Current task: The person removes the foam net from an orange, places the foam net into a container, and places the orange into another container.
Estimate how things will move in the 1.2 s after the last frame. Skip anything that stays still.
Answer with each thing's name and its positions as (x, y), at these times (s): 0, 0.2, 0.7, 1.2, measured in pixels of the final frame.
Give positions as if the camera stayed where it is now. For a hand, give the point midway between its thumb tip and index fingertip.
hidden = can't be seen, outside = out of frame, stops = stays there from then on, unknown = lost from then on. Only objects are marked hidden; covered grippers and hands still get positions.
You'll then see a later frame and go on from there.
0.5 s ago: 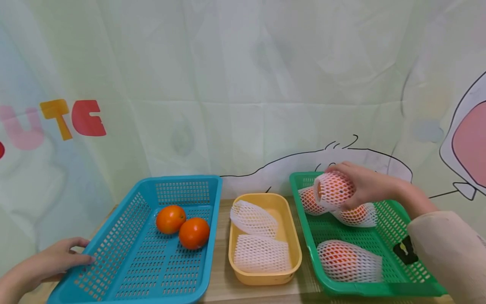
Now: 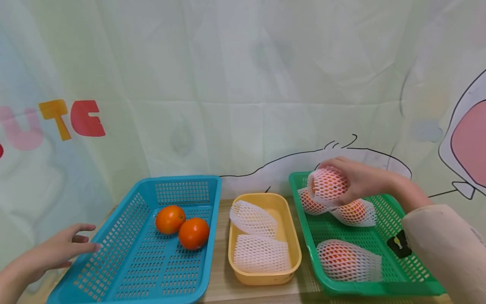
orange: (330, 185) (328, 184) (326, 183) (319, 182)
white foam net: (327, 186) (326, 185) (323, 184) (317, 183)
right hand: (315, 187) (313, 187) (311, 184) (305, 183)

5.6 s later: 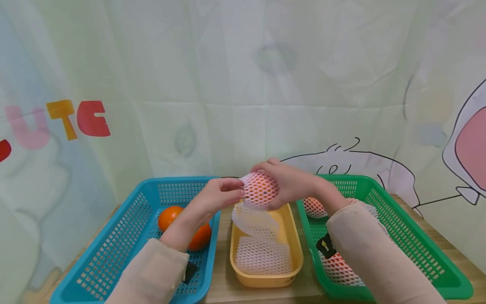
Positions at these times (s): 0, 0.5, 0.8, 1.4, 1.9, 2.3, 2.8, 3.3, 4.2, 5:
orange: hidden (257, 189) (252, 188) (248, 191) (243, 197) (237, 197) (231, 197) (209, 197) (180, 209) (192, 225)
white foam net: hidden (255, 190) (252, 190) (251, 193) (249, 197) (248, 198) (251, 198) (263, 207) (270, 240) (270, 235)

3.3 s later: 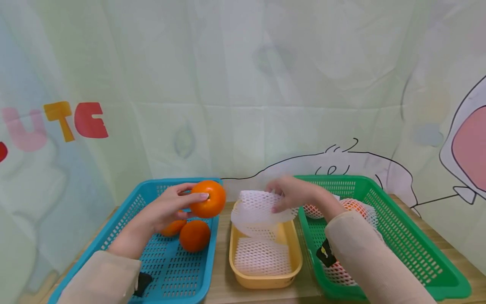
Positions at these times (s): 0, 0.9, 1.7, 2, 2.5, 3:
orange: (208, 198) (179, 211) (191, 226) (197, 224) stops
white foam net: (263, 208) (270, 241) (269, 236) stops
left hand: (199, 191) (170, 203) (179, 216) (181, 215) (181, 208) unknown
right hand: (259, 205) (264, 213) (267, 209) (269, 206) (277, 203) unknown

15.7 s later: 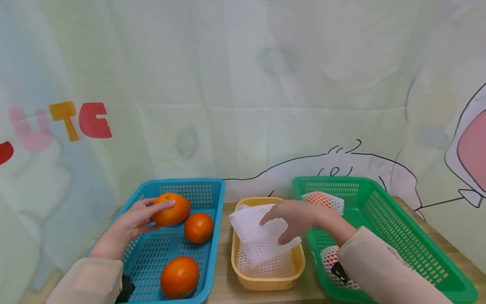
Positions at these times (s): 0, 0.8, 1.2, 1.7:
orange: (169, 209) (163, 229) (165, 235) (163, 241)
left hand: (160, 200) (157, 221) stops
right hand: (261, 232) (261, 212) (269, 208) (279, 206)

